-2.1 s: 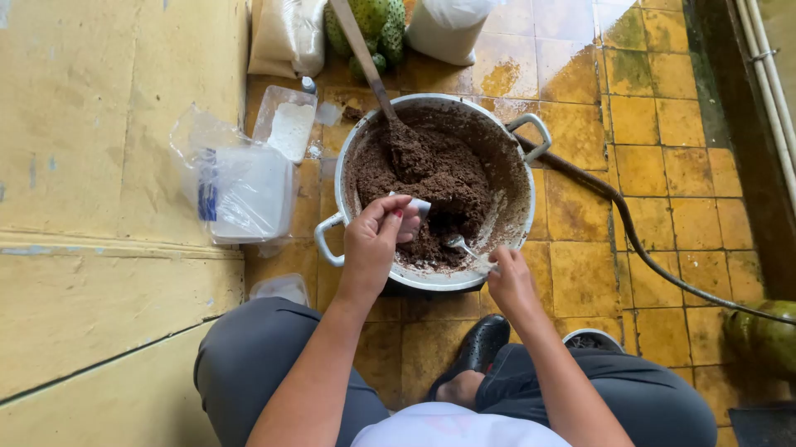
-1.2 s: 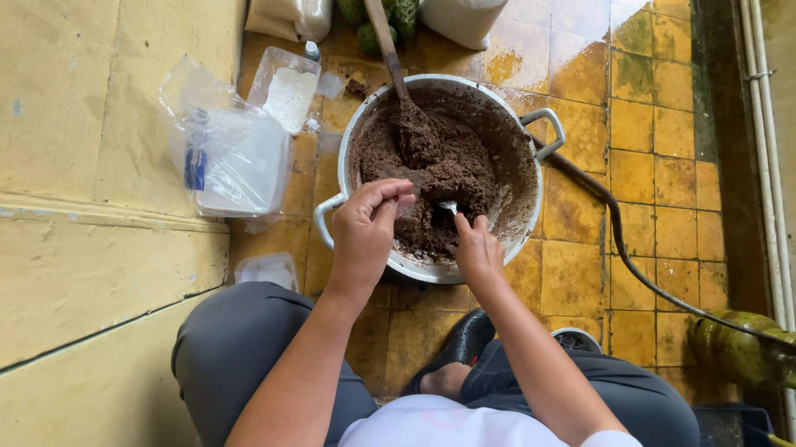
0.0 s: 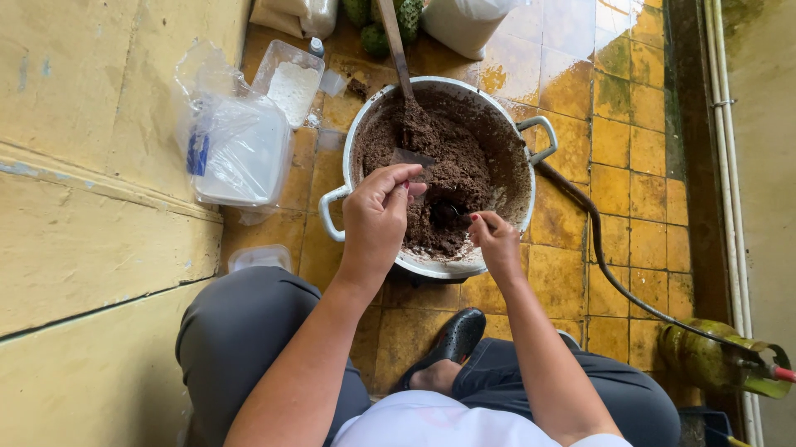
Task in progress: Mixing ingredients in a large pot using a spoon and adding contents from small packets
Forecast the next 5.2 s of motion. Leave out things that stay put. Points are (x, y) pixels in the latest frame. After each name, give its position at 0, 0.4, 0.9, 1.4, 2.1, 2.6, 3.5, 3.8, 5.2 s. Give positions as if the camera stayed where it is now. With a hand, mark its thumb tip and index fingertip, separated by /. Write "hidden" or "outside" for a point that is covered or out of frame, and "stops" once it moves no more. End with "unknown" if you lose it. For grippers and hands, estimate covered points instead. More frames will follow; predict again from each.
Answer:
metal spoon: (459, 215) (458, 225) (465, 232) (466, 234) (428, 247) (427, 255) (434, 256) (421, 247) (487, 240)
small clear plastic wrapper: (414, 161) (416, 164) (420, 165) (424, 165) (417, 166) (417, 165) (417, 168) (420, 167) (455, 222)
left hand: (403, 183)/(421, 169) (404, 184)/(424, 171) (406, 186)/(427, 173) (408, 186)/(428, 175) (406, 187)/(427, 174) (406, 185)/(428, 174) (405, 187)/(428, 175) (408, 188)/(428, 173) (448, 236)/(448, 203)
right hand: (476, 220)/(469, 220) (469, 238)/(467, 232) (486, 232)/(479, 232) (496, 234)/(489, 233) (449, 255)/(442, 253) (447, 277)/(431, 269) (464, 263)/(456, 259) (434, 275)/(425, 265) (498, 277)/(496, 265)

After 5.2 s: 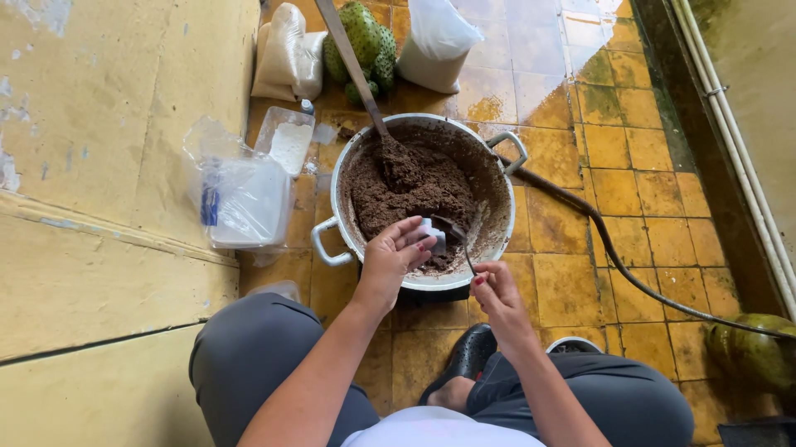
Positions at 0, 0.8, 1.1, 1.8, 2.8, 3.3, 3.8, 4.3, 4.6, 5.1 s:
metal spoon: (464, 247) (442, 259) (442, 259) (445, 259) (464, 257) stops
small clear plastic wrapper: (429, 233) (424, 237) (426, 239) (427, 241) (416, 238) (420, 237) (418, 231) (423, 238) (432, 251) (434, 276)
left hand: (423, 247)/(421, 217) (415, 253)/(413, 221) (415, 254)/(413, 223) (417, 257)/(417, 227) (404, 253)/(405, 221) (408, 253)/(409, 219) (408, 243)/(402, 209) (409, 239)/(405, 218) (411, 245)/(420, 238) (420, 269)/(428, 264)
right hand: (480, 280)/(476, 269) (459, 284)/(454, 275) (459, 285)/(456, 277) (463, 288)/(459, 281) (481, 280)/(478, 269) (478, 278)/(475, 266) (473, 279)/(470, 272) (442, 258)/(436, 247) (442, 264)/(441, 251) (448, 281)/(437, 262)

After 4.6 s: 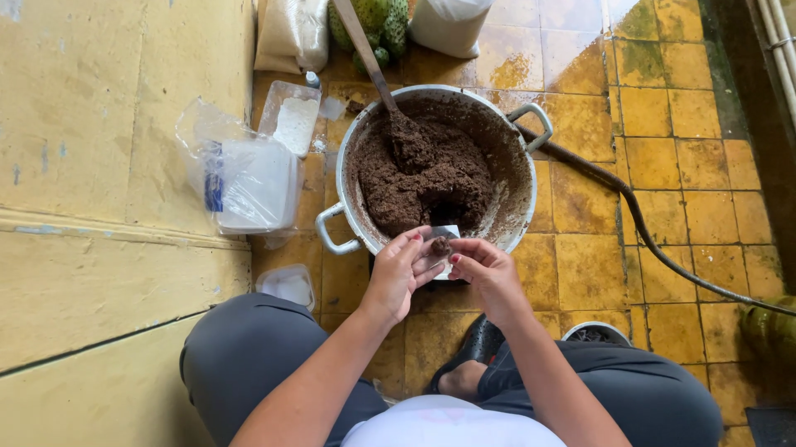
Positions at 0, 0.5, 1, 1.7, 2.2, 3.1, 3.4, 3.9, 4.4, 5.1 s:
small clear plastic wrapper: (442, 243) (444, 270) (455, 264) (455, 267) (456, 272) (480, 312) (477, 307) (463, 283) (462, 283) (455, 289)
left hand: (419, 237)/(430, 228) (429, 262)/(437, 256) (445, 275)/(449, 249) (452, 269)/(451, 251) (457, 274)/(459, 257) (474, 311)/(472, 295) (476, 320)/(483, 294) (464, 289)/(464, 269) (456, 286)/(460, 270) (456, 292)/(458, 270)
right hand: (452, 257)/(452, 242) (458, 275)/(447, 256) (476, 278)/(460, 256) (471, 284)/(474, 274) (473, 284)/(476, 281) (484, 295)/(485, 296) (484, 283)/(479, 275) (474, 285)/(468, 267) (480, 284)/(454, 252) (482, 289)/(441, 253)

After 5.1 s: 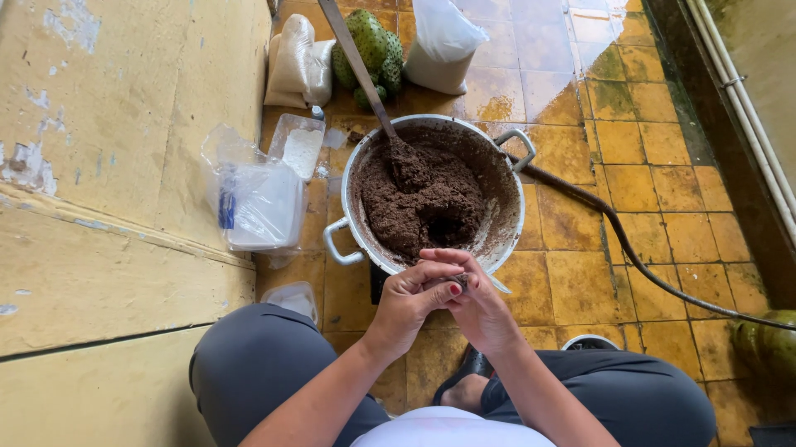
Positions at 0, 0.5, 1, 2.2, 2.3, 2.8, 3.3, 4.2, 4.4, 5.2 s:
small clear plastic wrapper: (456, 282) (455, 283) (445, 275) (458, 289) (459, 291) (451, 271) stops
left hand: (457, 282)/(458, 264) (458, 285)/(460, 267) (434, 259)/(450, 254) (451, 275)/(457, 275) (451, 276)/(455, 277) (442, 262)/(447, 259) (439, 264)/(444, 256) (443, 266)/(445, 257) (441, 263)/(446, 257) (436, 260)/(435, 248)
right hand: (481, 279)/(442, 253) (466, 276)/(438, 248) (449, 275)/(459, 267) (470, 272)/(467, 278) (470, 272)/(466, 279) (467, 280)/(463, 263) (461, 281)/(456, 264) (457, 268)/(458, 263) (458, 266)/(456, 260) (465, 262)/(456, 261)

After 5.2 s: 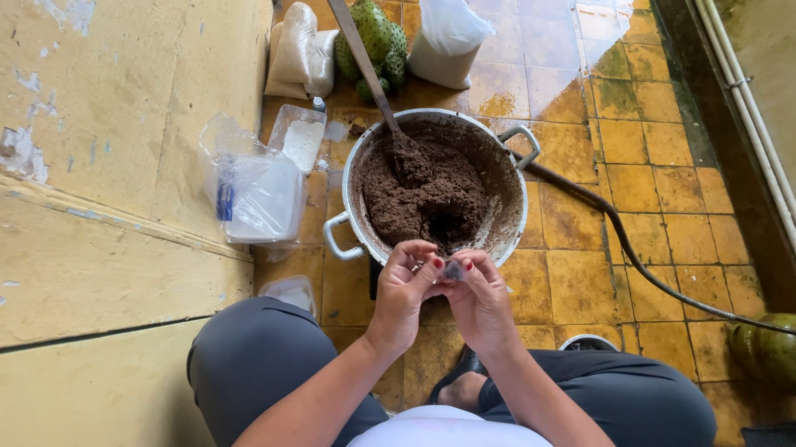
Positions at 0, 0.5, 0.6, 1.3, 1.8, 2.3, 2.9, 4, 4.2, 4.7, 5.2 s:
small clear plastic wrapper: (453, 269) (452, 269) (452, 269) (454, 266) (453, 270) (452, 272) (452, 267) (454, 264) (469, 257) (770, 284) (658, 385)
left hand: (439, 259)/(438, 246) (447, 268)/(449, 255) (447, 268)/(448, 257) (450, 267)/(452, 255) (451, 270)/(450, 261) (448, 264)/(449, 259) (445, 263)/(449, 256) (445, 259)/(445, 245) (431, 255)/(436, 244) (437, 268)/(441, 251) (399, 265)/(404, 253)
right hand: (468, 261)/(458, 260) (464, 267)/(461, 264) (462, 266)/(459, 264) (464, 265)/(463, 263) (463, 267)/(458, 263) (470, 261)/(459, 259) (462, 262)/(458, 261) (466, 256)/(460, 254) (488, 257)/(482, 255) outside/(786, 276) (660, 367)/(666, 367)

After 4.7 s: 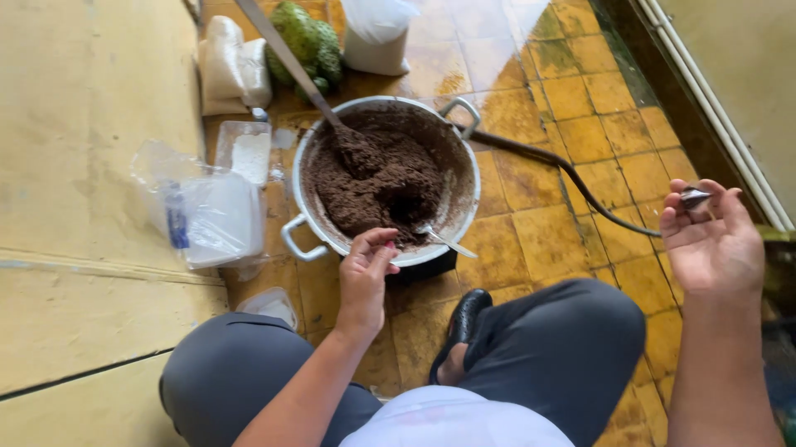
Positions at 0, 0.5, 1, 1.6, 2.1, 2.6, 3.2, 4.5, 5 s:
small clear plastic wrapper: (694, 197) (630, 317) (597, 317) hidden hidden hidden hidden hidden hidden
small clear plastic wrapper: hidden hidden hidden hidden hidden hidden hidden (277, 303) (307, 267)
left hand: (393, 249)/(393, 232) (356, 254)/(358, 242) (345, 275)/(347, 259) (304, 281)/(303, 277) (267, 301)/(266, 300) (279, 324)/(268, 317) (268, 310)/(269, 306) (261, 303)/(266, 310) (282, 263)/(297, 271)
right hand: (733, 187)/(705, 188) (629, 299)/(635, 299) (589, 318)/(597, 313) (605, 250)/(621, 242) (456, 325)/(439, 315) (439, 323)/(425, 315) (452, 332)/(433, 316) (472, 333)/(451, 317) (450, 315)/(432, 304)

